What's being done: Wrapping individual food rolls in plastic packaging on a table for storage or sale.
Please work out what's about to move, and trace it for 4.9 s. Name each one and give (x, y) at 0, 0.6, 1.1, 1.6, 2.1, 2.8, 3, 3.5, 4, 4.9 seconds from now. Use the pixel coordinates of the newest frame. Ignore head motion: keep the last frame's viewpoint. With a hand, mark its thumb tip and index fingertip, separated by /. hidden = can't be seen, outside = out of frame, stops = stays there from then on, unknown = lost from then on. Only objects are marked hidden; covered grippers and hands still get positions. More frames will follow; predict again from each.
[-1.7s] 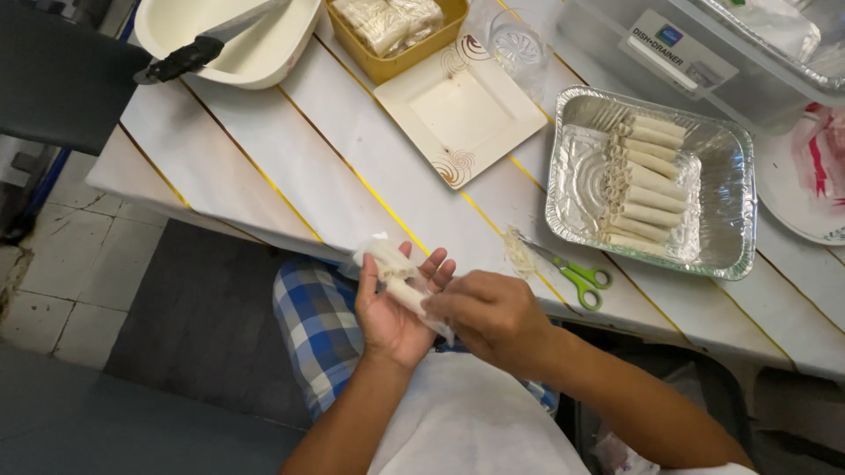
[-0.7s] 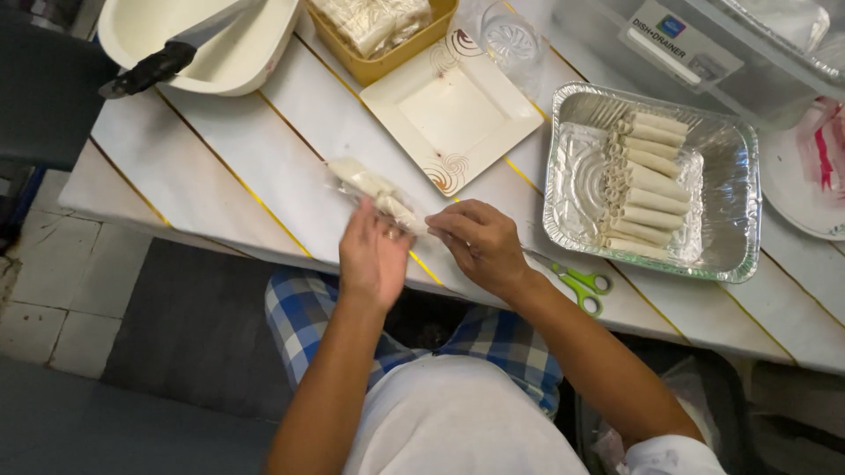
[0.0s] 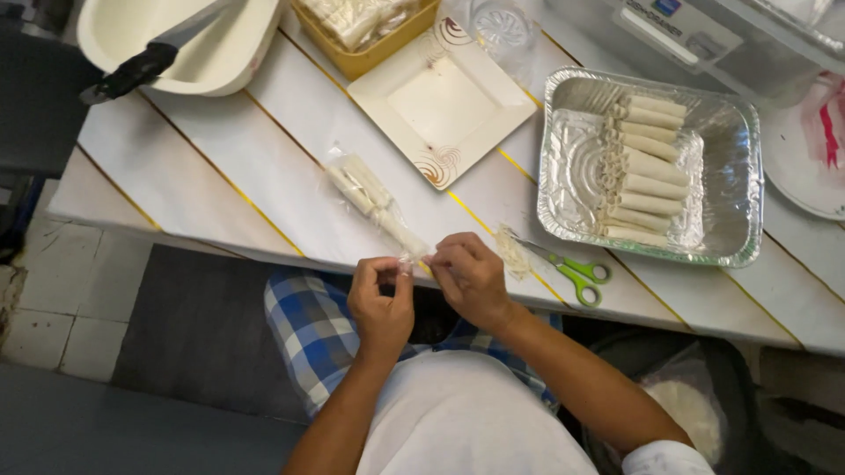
clear plastic bag of spring rolls: (371, 202) (385, 217) (387, 221) (384, 219) (385, 220) (384, 227) (382, 229) (378, 233) (361, 257) (376, 247)
left hand: (404, 266)/(398, 265) (428, 285)/(424, 293) (429, 285)/(425, 296) (427, 273)/(410, 272) (438, 276)/(436, 274) (434, 277)/(432, 277) (429, 284)/(428, 283) (354, 282)/(381, 287) (308, 247)/(363, 215) (291, 244)/(332, 205)
right hand: (428, 259)/(433, 260) (422, 265)/(433, 247) (428, 264)/(436, 260) (420, 261)/(428, 256) (408, 261)/(425, 258) (398, 259)/(413, 256) (389, 259)/(432, 269) (403, 241)/(392, 209) (396, 267)/(385, 264) (437, 216)/(430, 206)

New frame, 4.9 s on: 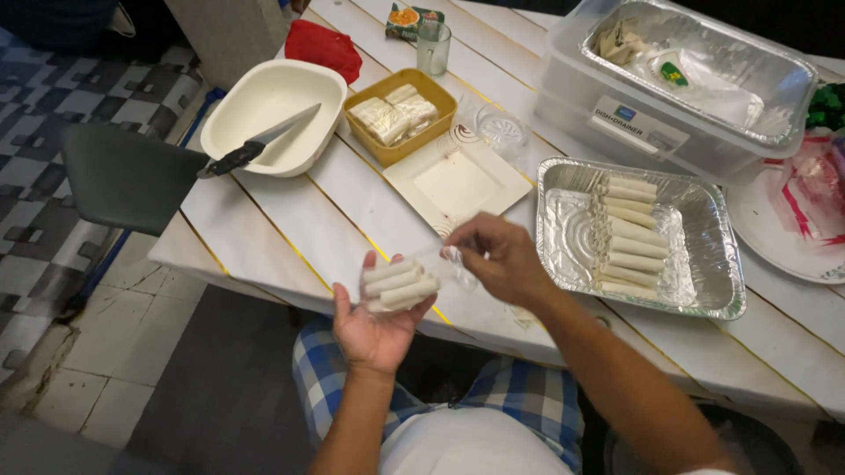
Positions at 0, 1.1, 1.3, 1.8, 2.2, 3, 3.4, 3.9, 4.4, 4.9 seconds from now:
clear plastic bag of spring rolls: (403, 282) (420, 287) (426, 292) (440, 310) (444, 294) (438, 278) (448, 278) (425, 277) (423, 280) (436, 293)
left hand: (335, 283)/(370, 254) (380, 264)/(417, 259) (385, 268)/(417, 265) (408, 267)/(440, 268) (396, 274)/(431, 266) (399, 280)/(428, 274) (404, 280)/(437, 274) (391, 281)/(418, 280) (376, 278)/(409, 274) (395, 284)/(431, 285)
right hand: (450, 253)/(445, 245) (421, 264)/(409, 246) (423, 266)/(409, 250) (433, 296)/(424, 283) (440, 265)/(442, 254) (461, 211)/(459, 200) (453, 211)/(453, 199) (464, 211)/(467, 173) (439, 272)/(459, 268) (416, 268)/(438, 266)

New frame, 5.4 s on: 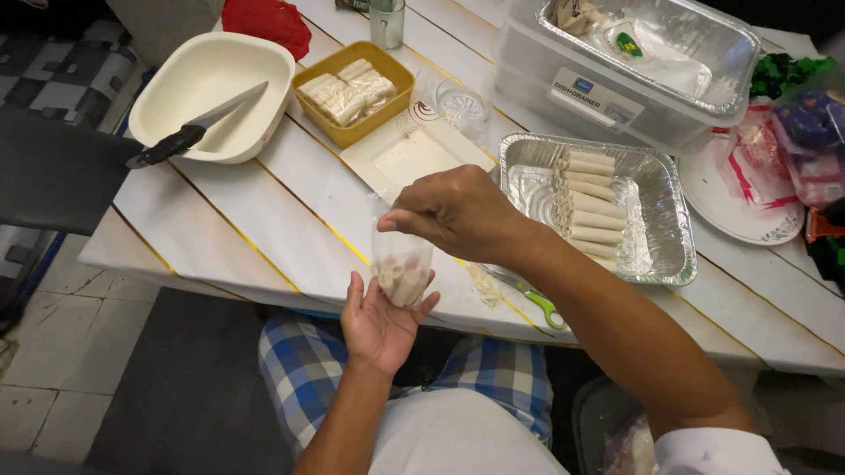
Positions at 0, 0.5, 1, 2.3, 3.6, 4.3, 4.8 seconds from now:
clear plastic bag of spring rolls: (401, 270) (400, 275) (384, 294) (387, 299) (381, 264) stops
left hand: (352, 271)/(396, 256) (351, 271)/(397, 265) (348, 271)/(378, 269) (348, 254)/(380, 251) (337, 232)/(373, 228) stops
right hand: (378, 222)/(397, 226) (372, 253)/(395, 244) (393, 333)/(412, 311) (557, 246)/(554, 230) (631, 168)/(615, 153) (625, 170)/(612, 157) (613, 176)/(610, 164)

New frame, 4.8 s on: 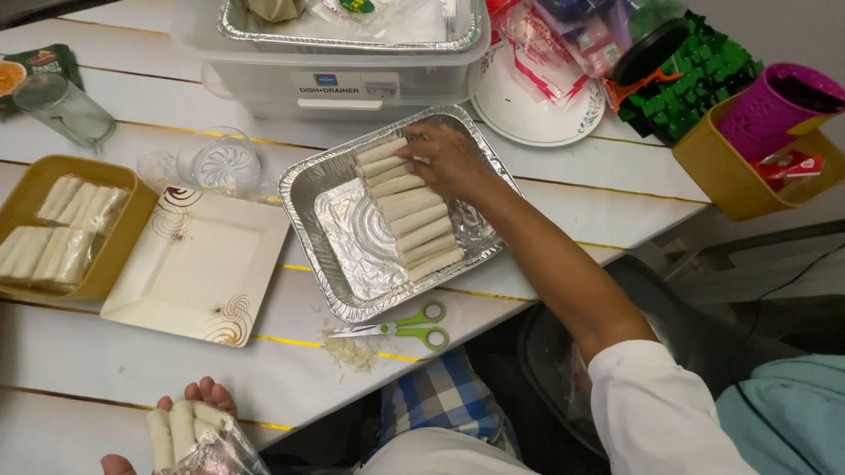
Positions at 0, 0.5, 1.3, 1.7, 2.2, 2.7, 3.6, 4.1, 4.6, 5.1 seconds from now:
clear plastic bag of spring rolls: (195, 438) (196, 437) (196, 435) (195, 430) (184, 424) (185, 419) (189, 406) (189, 406) (190, 420) (186, 425)
single spring roll: (383, 165) (383, 165) (383, 166) (384, 165) (383, 165) (384, 163) (274, 345) (304, 385) (320, 405) (289, 458)
left hand: (107, 461)/(164, 406) (109, 459)/(165, 403) (104, 459)/(171, 436) (98, 450)/(163, 397) (88, 442)/(141, 394) (69, 449)/(120, 396) outside/(142, 441) (300, 452)/(253, 450) (256, 462)/(253, 465) (243, 467)/(240, 465)
right hand: (406, 167)/(398, 154) (403, 170)/(402, 156) (402, 171)/(400, 155) (402, 170)/(401, 158) (398, 171)/(400, 158) (397, 162)/(398, 152) (295, 337)/(292, 324) (329, 382)/(326, 367) (341, 399)/(339, 385) (315, 456)/(314, 439)

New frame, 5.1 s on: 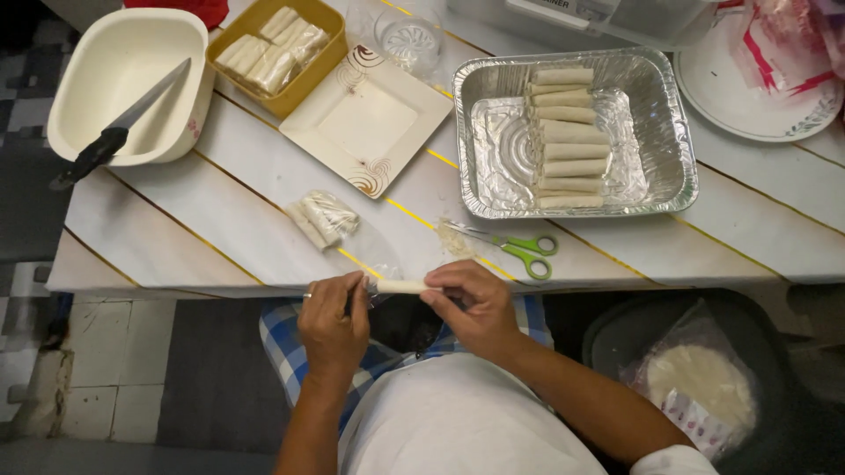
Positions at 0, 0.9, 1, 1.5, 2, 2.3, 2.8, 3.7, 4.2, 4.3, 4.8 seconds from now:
clear plastic bag of spring rolls: (333, 227) (326, 226) (325, 226) (332, 226) (333, 227) (331, 224) (328, 226) (330, 228) (335, 239) (336, 238) (347, 249)
single spring roll: (404, 286) (372, 262) (376, 262) (421, 279) (399, 279) (382, 265) (362, 252) (364, 260) (373, 259) (377, 259) (380, 264)
left hand: (364, 277)/(363, 275) (368, 273)/(369, 271) (364, 276)/(362, 274) (389, 291)/(368, 280) (383, 287)/(383, 286) (376, 285)/(379, 285) (373, 282)/(373, 281) (386, 283)/(386, 286) (400, 294)/(400, 293) (403, 296)/(404, 294) (415, 306)/(415, 305)
right hand: (424, 295)/(428, 282) (384, 274)/(393, 262) (388, 273)/(396, 263) (433, 292)/(444, 281) (408, 289)/(419, 279) (394, 280)/(405, 271) (376, 266)/(386, 260) (383, 279)/(388, 243) (370, 271)/(375, 258) (376, 270)/(381, 260) (384, 273)/(395, 270)

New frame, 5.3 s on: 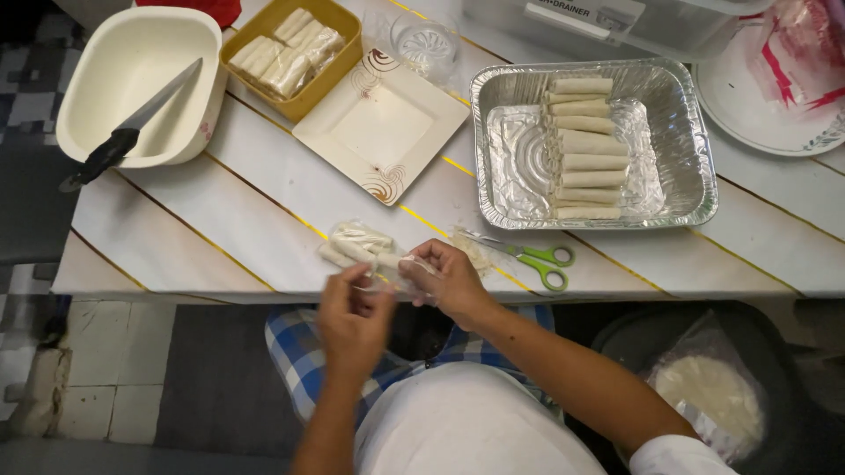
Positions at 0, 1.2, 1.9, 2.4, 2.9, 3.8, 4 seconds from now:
clear plastic bag of spring rolls: (366, 252) (380, 266) (380, 261) (380, 263) (388, 267) stops
single spring roll: (397, 261) (422, 261) (433, 257) (429, 266) (444, 273) (428, 271) (429, 275)
left hand: (392, 286)/(369, 268) (462, 315)/(463, 313) (443, 313)/(414, 300) (439, 290)/(435, 291) (435, 285)/(434, 290) (467, 303)/(451, 288) (462, 306)/(459, 298)
right hand: (401, 263)/(406, 262) (417, 267)/(427, 261) (423, 256)/(431, 248) (433, 281)/(441, 251) (454, 294)/(464, 288) (446, 287)/(451, 281) (447, 295)/(444, 279)

